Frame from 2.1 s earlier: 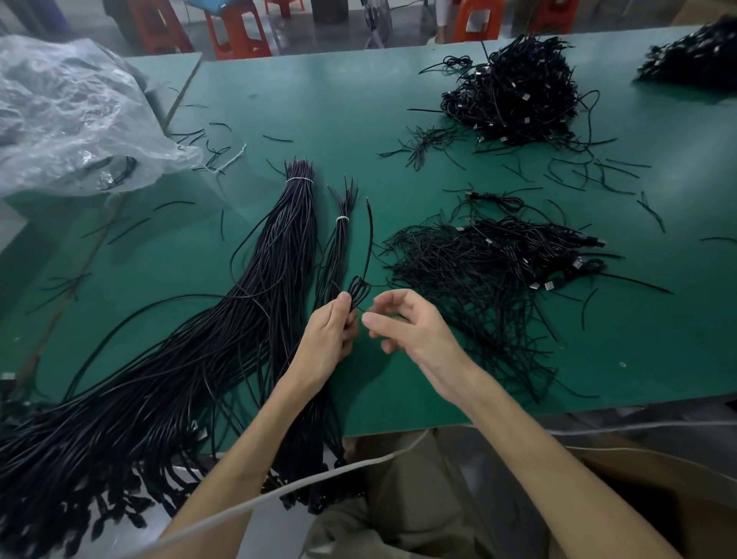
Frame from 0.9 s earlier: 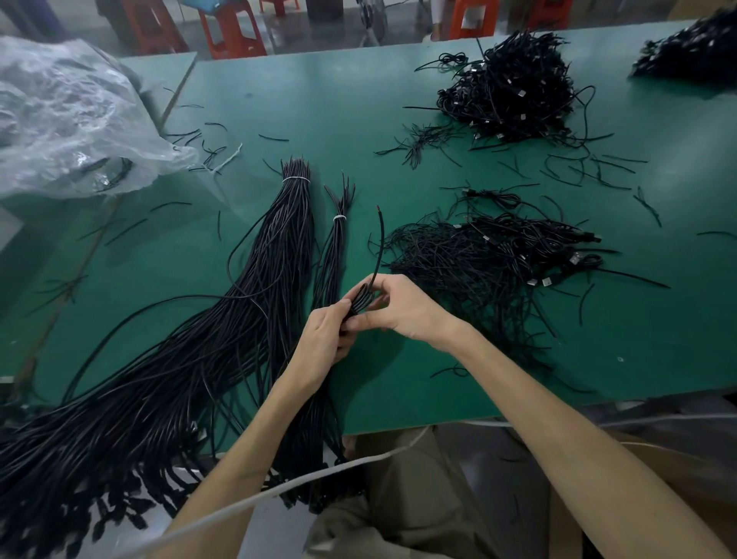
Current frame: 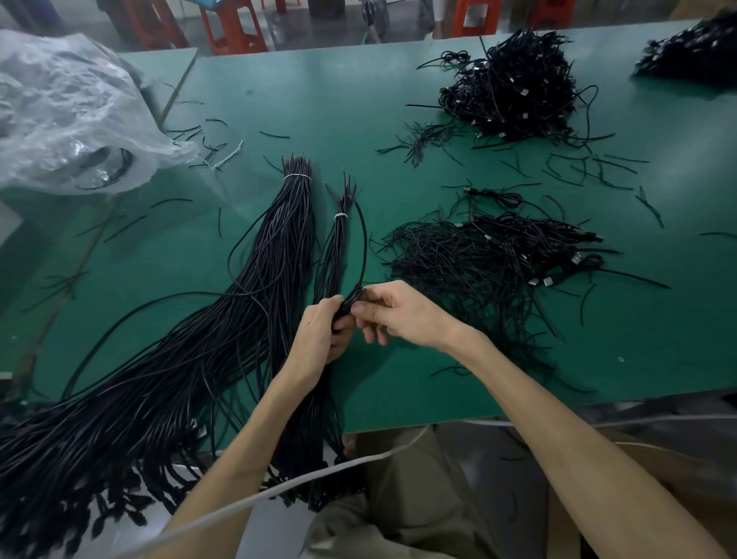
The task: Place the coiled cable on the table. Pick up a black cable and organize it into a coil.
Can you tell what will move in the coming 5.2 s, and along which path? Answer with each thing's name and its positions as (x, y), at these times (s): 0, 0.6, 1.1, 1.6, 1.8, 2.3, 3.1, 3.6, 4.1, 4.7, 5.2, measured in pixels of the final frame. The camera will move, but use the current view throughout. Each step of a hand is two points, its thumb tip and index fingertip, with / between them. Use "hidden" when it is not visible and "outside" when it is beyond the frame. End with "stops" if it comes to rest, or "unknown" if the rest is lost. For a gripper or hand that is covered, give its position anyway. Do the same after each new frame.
black USB cable: (350, 302) (353, 304) (366, 296) (367, 283) (365, 285) (354, 280) (347, 308) (364, 297) (341, 323) (547, 181) hidden
left hand: (340, 297)/(337, 328) (345, 286)/(357, 326) (368, 308)/(365, 281) (359, 289)/(358, 311) (357, 292)/(368, 288) (351, 276)/(368, 268) (365, 297)/(372, 317) (356, 288)/(356, 310) (375, 300)/(355, 331) (336, 307)/(307, 310) (341, 297)/(325, 319)
right hand: (352, 307)/(362, 325) (362, 299)/(372, 322) (374, 291)/(383, 321) (371, 286)/(377, 316) (372, 288)/(382, 316) (369, 289)/(385, 317) (367, 303)/(381, 316) (370, 292)/(384, 309) (371, 312)/(387, 326) (560, 186)/(544, 218) (482, 227)/(481, 233)

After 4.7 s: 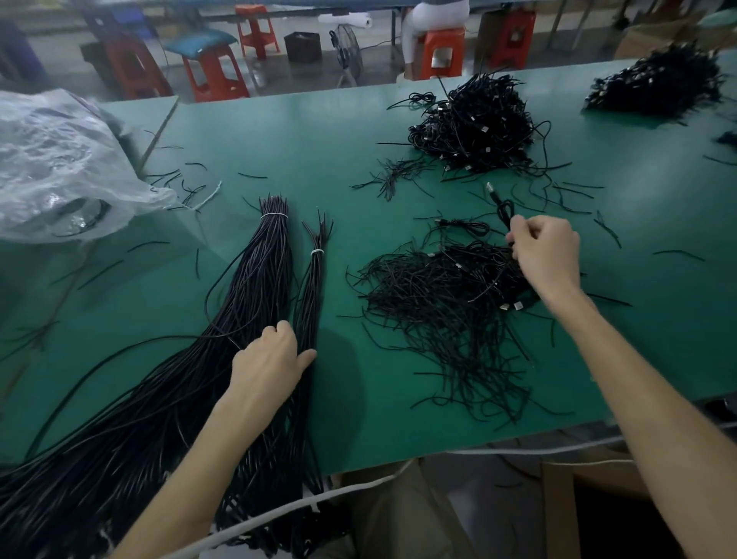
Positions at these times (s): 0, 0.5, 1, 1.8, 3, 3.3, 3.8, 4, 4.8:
black USB cable: hidden hidden (338, 331) (379, 259) (412, 300) (405, 311) (438, 323) (438, 337) (376, 352)
thin tied bundle of black cables: (306, 311) (306, 311) (306, 311) (306, 311) (306, 311) (342, 316) (303, 300) (299, 298) (294, 317)
left hand: (313, 343)/(285, 348) (318, 333)/(303, 356) (325, 341)/(333, 360) (270, 305)/(293, 298) (364, 349)/(383, 314) (364, 335)/(361, 302) (282, 340)/(294, 293) (284, 339)/(303, 299) (347, 295)/(384, 303)
right hand: (517, 218)/(507, 247) (449, 258)/(450, 264) (355, 312)/(334, 312) (476, 232)/(457, 246) (390, 313)/(388, 283) (403, 303)/(412, 334) (432, 308)/(455, 353) (438, 314)/(467, 363) (372, 346)/(407, 393)

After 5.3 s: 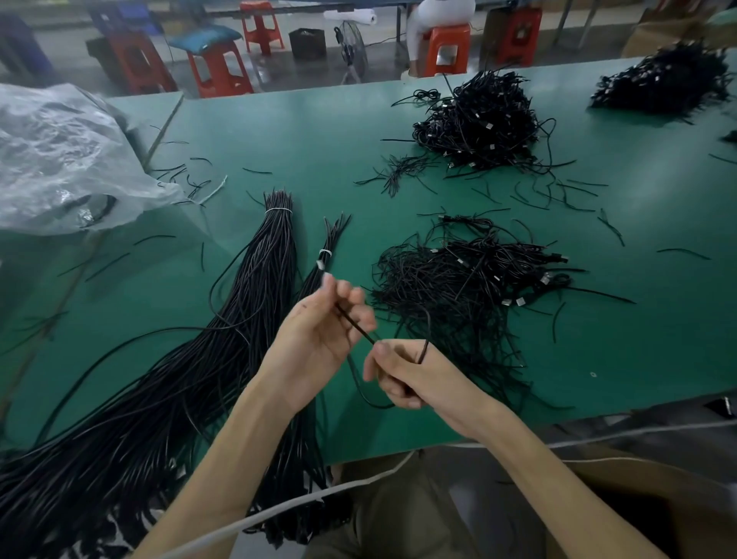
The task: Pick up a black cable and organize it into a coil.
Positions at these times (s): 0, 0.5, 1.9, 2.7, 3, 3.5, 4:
black USB cable: (371, 341) (399, 320) (374, 339) (317, 363) (339, 359) (316, 344) (307, 322)
left hand: (336, 278)/(354, 294) (364, 387)/(347, 428) (357, 354)/(360, 390) (279, 288)/(290, 304) (356, 367)/(359, 400) (328, 352)/(330, 369) (296, 294)/(328, 288)
right hand: (372, 343)/(372, 382) (451, 274)/(435, 305) (368, 311)/(389, 356) (335, 349)/(359, 393) (320, 323)/(356, 365) (313, 317)/(345, 351) (318, 320)/(322, 355)

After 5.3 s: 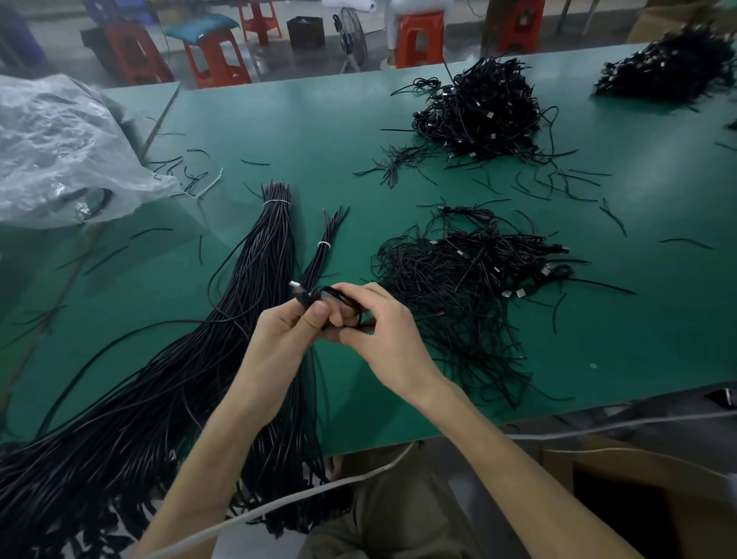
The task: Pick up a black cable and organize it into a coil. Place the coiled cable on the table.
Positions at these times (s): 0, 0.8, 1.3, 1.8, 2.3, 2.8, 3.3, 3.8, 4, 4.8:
black USB cable: (332, 302) (330, 332) (349, 354) (316, 297) (323, 302) (328, 299) (350, 295) (350, 297) (363, 312) (349, 320)
left hand: (324, 298)/(339, 320) (333, 322)/(320, 327) (352, 343)/(339, 374) (307, 297)/(308, 325) (315, 306)/(317, 338) (320, 299)/(323, 330) (342, 296)/(341, 330) (343, 298)/(337, 334) (358, 308)/(345, 344) (351, 308)/(339, 344)
right hand: (330, 331)/(331, 286) (349, 342)/(340, 338) (383, 352)/(354, 352) (408, 275)/(415, 233) (434, 281)/(441, 282) (416, 268)/(416, 270) (362, 306)/(361, 322) (359, 320)/(363, 307) (357, 335)/(349, 284) (354, 335)/(368, 330)

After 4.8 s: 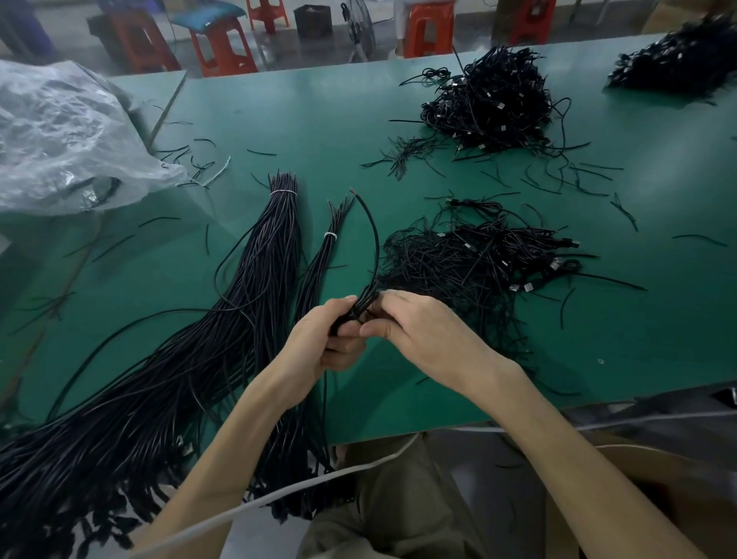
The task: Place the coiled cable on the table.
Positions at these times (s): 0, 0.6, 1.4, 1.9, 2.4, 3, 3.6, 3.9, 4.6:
black USB cable: (356, 310) (354, 313) (354, 302) (347, 309) (350, 303) (336, 324) (353, 321) (354, 324) (347, 325)
left hand: (358, 299)/(346, 334) (355, 296)/(355, 338) (352, 302)/(355, 296) (342, 302)/(355, 282) (356, 313)/(363, 290) (351, 297)/(331, 338) (342, 334)/(358, 270) (353, 348)/(375, 303) (366, 294)/(349, 350)
right hand: (360, 325)/(375, 321) (371, 321)/(379, 334) (371, 315)/(378, 327) (367, 312)/(378, 326) (372, 313)/(379, 322) (370, 313)/(378, 328) (375, 310)/(384, 320) (376, 312)/(386, 324) (378, 319)/(389, 334)

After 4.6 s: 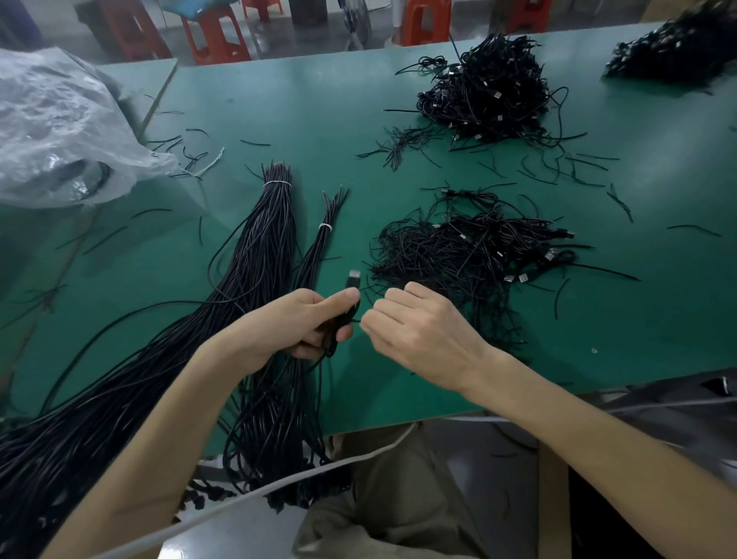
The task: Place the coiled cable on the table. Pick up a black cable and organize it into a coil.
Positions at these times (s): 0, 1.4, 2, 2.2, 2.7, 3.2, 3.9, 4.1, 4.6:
black USB cable: hidden (337, 317) (371, 280) (375, 268) (382, 238) (363, 313) (304, 327) (310, 338) (327, 332)
left hand: (359, 285)/(343, 341) (346, 296)/(340, 319) (338, 308)/(347, 313) (310, 291)/(346, 345) (220, 256)/(255, 241) (221, 243)/(231, 259) (266, 267)/(265, 245) (256, 261)/(267, 268) (346, 339)/(360, 350)
right hand: (372, 310)/(383, 325) (345, 318)/(316, 279) (399, 227)/(385, 256) (434, 206)/(421, 246) (529, 221)/(507, 251) (485, 285)/(492, 263) (310, 378)/(313, 339) (319, 350)/(319, 379) (321, 287)/(362, 340)

